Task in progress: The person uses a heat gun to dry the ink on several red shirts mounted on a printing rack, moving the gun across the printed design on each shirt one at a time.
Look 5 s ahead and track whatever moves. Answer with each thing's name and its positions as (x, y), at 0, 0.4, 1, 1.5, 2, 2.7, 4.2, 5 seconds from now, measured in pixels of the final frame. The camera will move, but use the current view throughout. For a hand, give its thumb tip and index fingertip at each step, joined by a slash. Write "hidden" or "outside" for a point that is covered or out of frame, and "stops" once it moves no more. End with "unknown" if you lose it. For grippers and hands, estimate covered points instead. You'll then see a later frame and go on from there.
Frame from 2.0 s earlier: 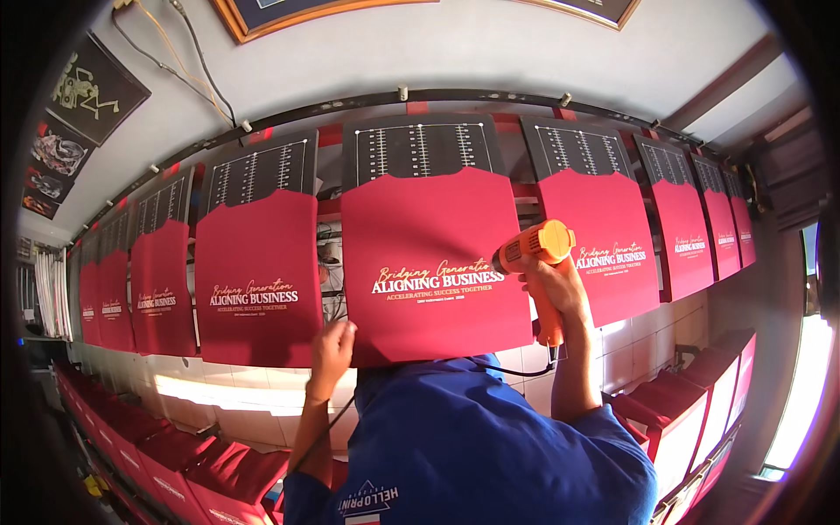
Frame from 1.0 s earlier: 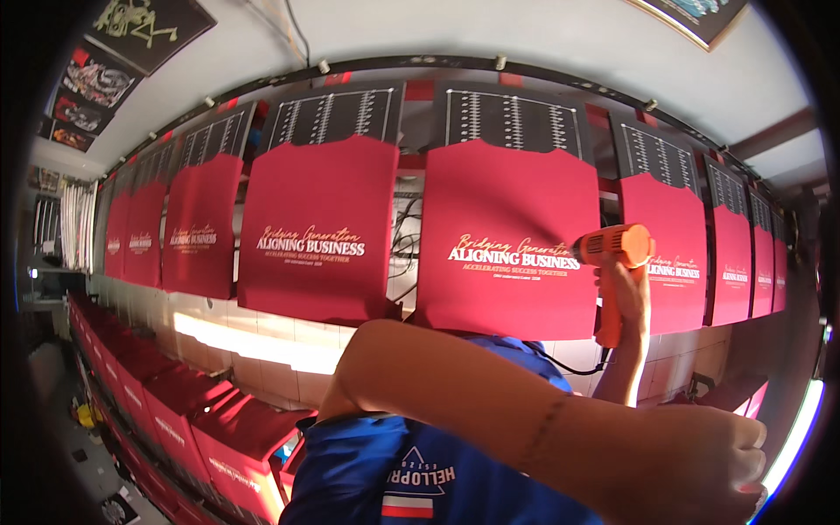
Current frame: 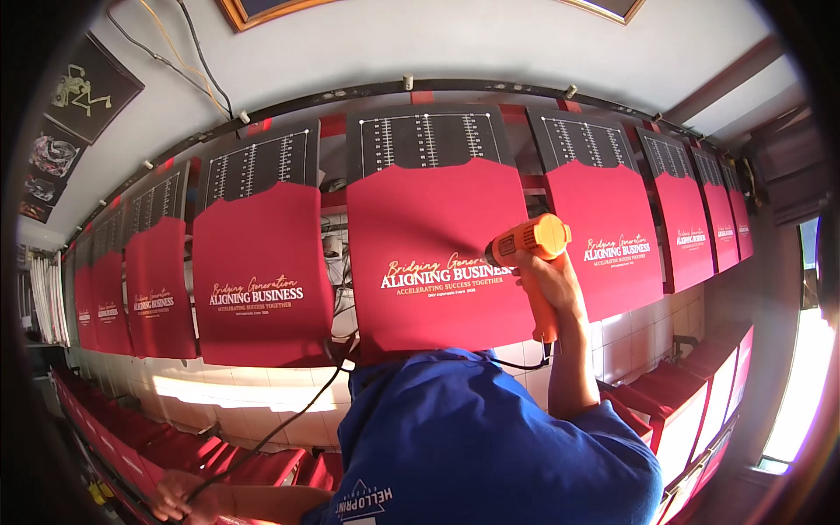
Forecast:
orange heat gun: (534, 249) (531, 247) (513, 255) (506, 250) (492, 254) (487, 239) (455, 254) (436, 256)
black power cord: (276, 430) (253, 434) (272, 450) (208, 395) (193, 403) (206, 389) (208, 385) (210, 382)
left hand: (224, 401)/(194, 387) (121, 446)/(113, 452) (119, 489)/(120, 489) (111, 431)/(124, 431) (189, 391)/(194, 387) (221, 346)/(229, 365) stops
right hand: (518, 254)/(528, 234) (511, 254)/(521, 233) (497, 264)/(507, 241) (485, 257)/(495, 236) (466, 264)/(474, 248) (469, 243)/(478, 222) (436, 266)/(443, 244) (416, 270)/(421, 242)

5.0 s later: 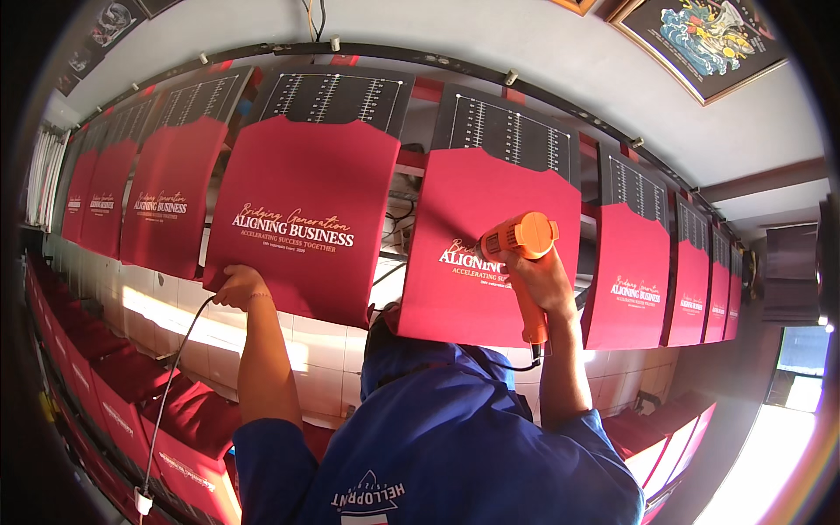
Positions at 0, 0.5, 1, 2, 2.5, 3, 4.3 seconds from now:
orange heat gun: (522, 248) (515, 241) (496, 241) (498, 260) (503, 263) (525, 267) (563, 282)
right hand: (502, 254)/(508, 231) (494, 248)/(499, 225) (477, 253)/(485, 230) (475, 272)/(482, 245) (483, 274)/(488, 255) (505, 273)/(511, 255) (544, 281)/(558, 267)

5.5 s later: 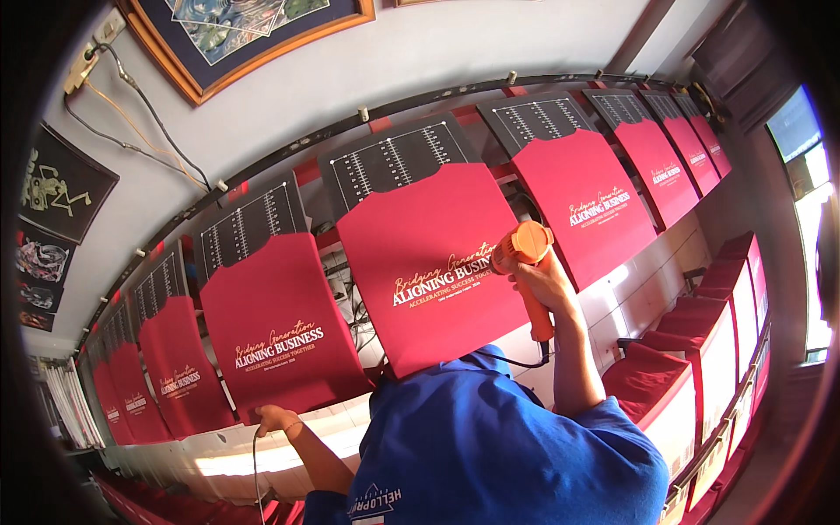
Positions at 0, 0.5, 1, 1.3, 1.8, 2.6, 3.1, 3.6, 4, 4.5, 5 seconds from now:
orange heat gun: (526, 255) (543, 255) (529, 263) (446, 295) (309, 330) (304, 327) (289, 329) (286, 325) (282, 327) (272, 331) (265, 333)
black power cord: (255, 444) (252, 447) (257, 470) (227, 455) (193, 453) stops
left hand: (257, 407)/(262, 427) (257, 405)/(256, 429) (256, 443)/(261, 444) (225, 430)/(233, 433) (191, 422)/(202, 439) stops
right hand: (507, 260)/(521, 239) (524, 258)/(537, 238) (516, 265)/(525, 248) (428, 306)/(442, 283) (289, 337)/(313, 312) (287, 334)/(306, 310) (274, 336)/(290, 311) (271, 333)/(286, 306) (268, 339)/(282, 315) (259, 341)/(272, 320) (251, 345)/(262, 326)

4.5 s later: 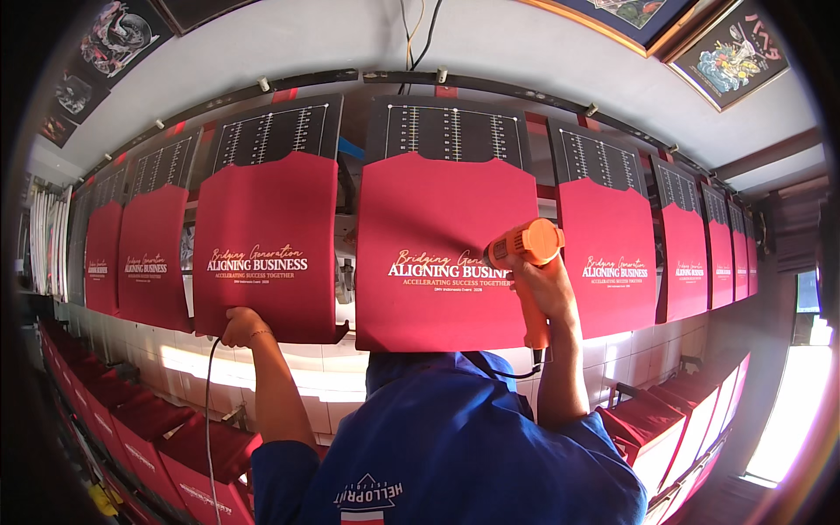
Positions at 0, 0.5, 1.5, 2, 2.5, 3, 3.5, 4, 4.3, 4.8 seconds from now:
orange heat gun: (528, 253) (517, 252) (506, 240) (482, 260) (475, 256) (470, 255) (455, 255) (447, 254) (448, 245) (445, 243)
black power cord: (211, 354) (213, 354) (224, 358) (228, 356) (227, 356) (228, 356) (227, 357) (228, 359) (218, 362) (208, 351)
left hand: (230, 312)/(233, 339) (229, 312)/(234, 339) (234, 319)/(235, 341) (233, 317)/(237, 336) (236, 316)/(238, 336) (237, 315)/(237, 338) (236, 317)/(239, 336) (237, 317)/(239, 334) (231, 319)/(226, 335) (223, 311)/(216, 330)
right hand: (510, 257)/(520, 241) (495, 258)/(503, 243) (487, 241)/(499, 225) (461, 263)/(472, 248) (457, 261)/(468, 244) (456, 263)/(464, 250) (437, 263)/(448, 244) (431, 264)/(438, 245) (428, 254)/(438, 234) (423, 251)/(432, 225)

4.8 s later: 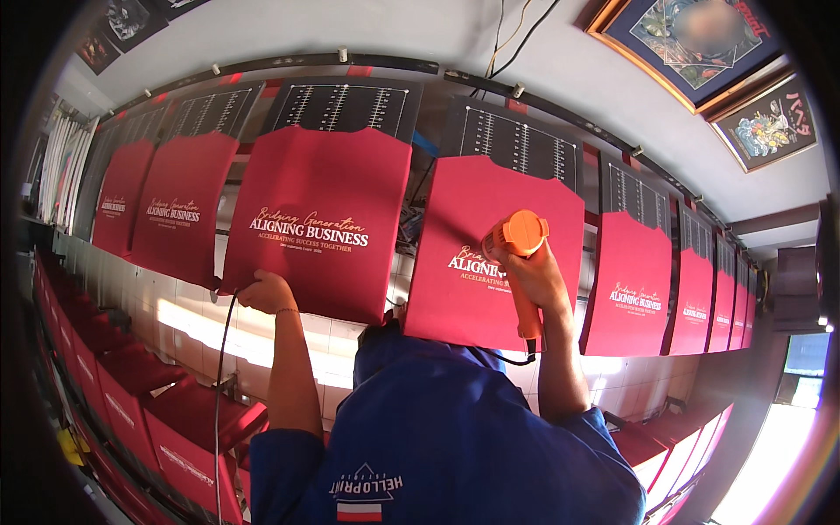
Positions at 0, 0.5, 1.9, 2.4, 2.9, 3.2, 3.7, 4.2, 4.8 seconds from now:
orange heat gun: (518, 245) (506, 245) (504, 250) (502, 266) (520, 268) (529, 271) (539, 276) (554, 279) (563, 282)
right hand: (499, 248)/(508, 227) (489, 253)/(494, 239) (487, 261)/(493, 242) (481, 275)/(489, 256) (501, 276)/(509, 260) (508, 276)/(515, 262) (521, 282)/(529, 269) (536, 280)/(546, 264) (549, 283)/(559, 270)

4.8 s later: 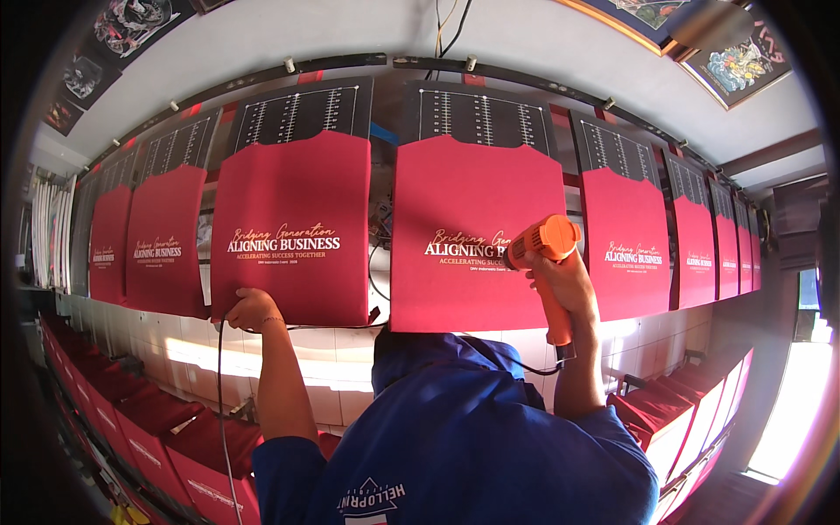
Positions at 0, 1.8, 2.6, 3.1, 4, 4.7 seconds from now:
orange heat gun: (546, 251) (583, 263) (345, 225) (329, 225) (325, 218) (309, 213)
black power cord: (220, 335) (220, 335) (159, 347) (142, 334) (146, 327) (142, 321)
left hand: (239, 290)/(234, 319) (238, 292)/(234, 317) (160, 322)/(165, 334) (147, 304)/(150, 317) (153, 294)/(156, 313) (153, 289)/(156, 309)
right hand: (529, 255)/(540, 238) (572, 261)/(581, 248) (320, 231)/(349, 211) (306, 224)/(339, 206) (304, 219)/(333, 200) (293, 217)/(313, 198)

